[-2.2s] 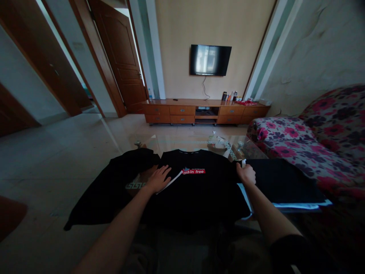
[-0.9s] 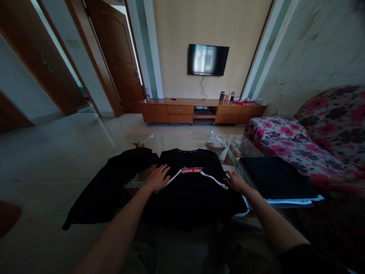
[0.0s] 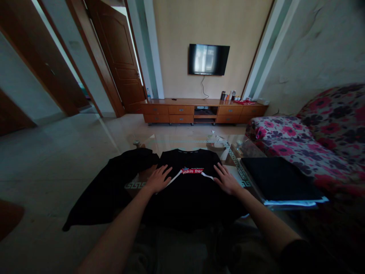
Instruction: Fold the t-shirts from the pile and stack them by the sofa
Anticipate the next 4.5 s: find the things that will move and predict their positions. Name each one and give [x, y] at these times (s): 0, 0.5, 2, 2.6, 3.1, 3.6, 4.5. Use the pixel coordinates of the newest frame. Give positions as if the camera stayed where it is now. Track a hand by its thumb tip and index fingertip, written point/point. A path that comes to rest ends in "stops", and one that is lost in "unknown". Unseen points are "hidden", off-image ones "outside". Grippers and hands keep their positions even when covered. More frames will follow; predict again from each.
black t-shirt with red logo and white trim: [193, 190] [193, 190] [191, 187] [191, 189] [192, 182] stops
left hand: [170, 178]/[171, 169] [173, 170]/[168, 160] [171, 159]/[170, 157] [169, 183]/[166, 170] [173, 166]/[171, 157] [174, 164]/[169, 156] [162, 161]/[162, 163]
right hand: [215, 178]/[215, 168] [204, 170]/[207, 160] [210, 157]/[209, 157] [214, 176]/[217, 167] [210, 162]/[214, 155] [211, 160]/[214, 153] [231, 150]/[229, 148]

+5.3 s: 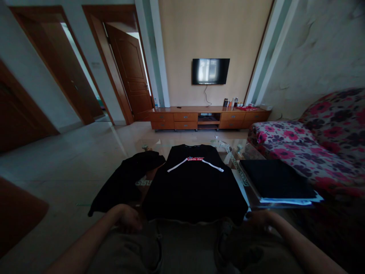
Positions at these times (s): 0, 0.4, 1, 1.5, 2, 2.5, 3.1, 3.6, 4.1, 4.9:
black t-shirt with red logo and white trim: [194, 185] [196, 185] [195, 195] [195, 186] [195, 184] [195, 180] [195, 193] [195, 185] [195, 182] [195, 180]
left hand: [144, 231]/[135, 233] [144, 226]/[145, 223] [141, 224]/[136, 225] [140, 187]/[140, 186] [140, 192]/[145, 184] [141, 187]/[142, 185] unknown
right hand: [246, 228]/[245, 223] [246, 228]/[246, 228] [249, 217]/[249, 218] [243, 184]/[242, 178] [245, 188]/[240, 176] [254, 183]/[250, 181] [272, 216]/[271, 213] [240, 174]/[239, 174] [234, 171]/[234, 172] [236, 176]/[232, 173]

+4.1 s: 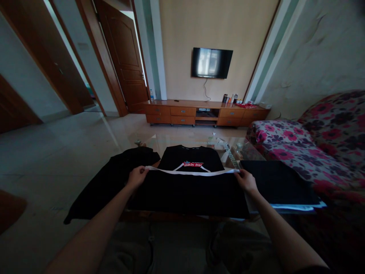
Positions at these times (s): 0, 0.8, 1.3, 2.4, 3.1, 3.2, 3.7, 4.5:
left hand: [149, 169]/[148, 171] [149, 170]/[147, 165] [151, 172]/[152, 168] [188, 195]/[189, 180] [166, 191]/[165, 177] [162, 190]/[160, 176] [167, 185]/[165, 176] [163, 177]/[161, 168]
right hand: [235, 173]/[236, 174] [238, 179]/[233, 176] [233, 178]/[233, 172] [185, 187]/[188, 175] [213, 190]/[213, 178] [219, 190]/[220, 178] [216, 185]/[220, 176] [220, 177]/[224, 169]

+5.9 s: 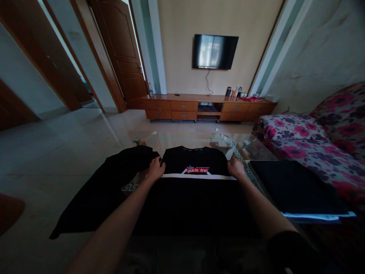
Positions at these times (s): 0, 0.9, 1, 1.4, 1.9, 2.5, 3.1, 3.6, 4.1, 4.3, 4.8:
black t-shirt with red logo and white trim: [197, 192] [196, 187] [195, 186] [195, 186] [200, 196] [199, 213] [200, 213] [196, 209] [197, 198] stops
left hand: [164, 163]/[161, 157] [172, 153]/[169, 147] [171, 153]/[169, 146] [170, 150]/[173, 146] [163, 156]/[163, 152] [151, 216]/[159, 211] [147, 228]/[151, 226] [159, 216]/[158, 219] [178, 196]/[177, 179] [179, 194]/[178, 177] [194, 190]/[192, 175]

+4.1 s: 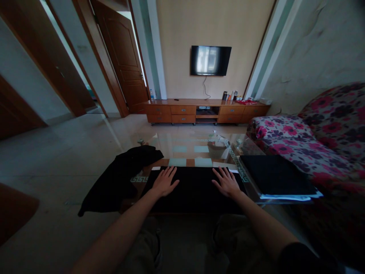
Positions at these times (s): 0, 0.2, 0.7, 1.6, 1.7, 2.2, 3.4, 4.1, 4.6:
black t-shirt with red logo and white trim: [194, 189] [194, 189] [194, 189] [194, 189] [194, 189] [194, 189] [195, 181] stops
left hand: [178, 181]/[177, 169] [179, 180]/[178, 168] [191, 177]/[190, 166] [195, 176]/[192, 164] [194, 175]/[190, 163] [178, 171]/[173, 162] [189, 180]/[191, 170] [184, 178]/[184, 168] [170, 172]/[164, 163]
right hand: [213, 181]/[214, 170] [213, 178]/[214, 168] [200, 176]/[202, 166] [195, 172]/[198, 164] [198, 173]/[200, 165] [210, 172]/[216, 163] [205, 179]/[207, 169] [215, 176]/[216, 167] [219, 175]/[224, 166]

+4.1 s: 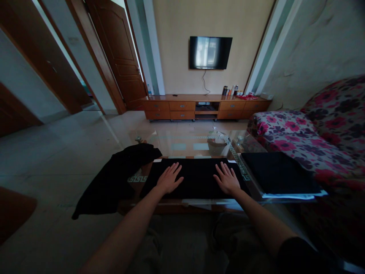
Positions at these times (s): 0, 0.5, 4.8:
left hand: [183, 178]/[183, 167] [168, 172]/[162, 162] unknown
right hand: [215, 175]/[217, 166] [219, 174]/[225, 164] [210, 176]/[209, 175]

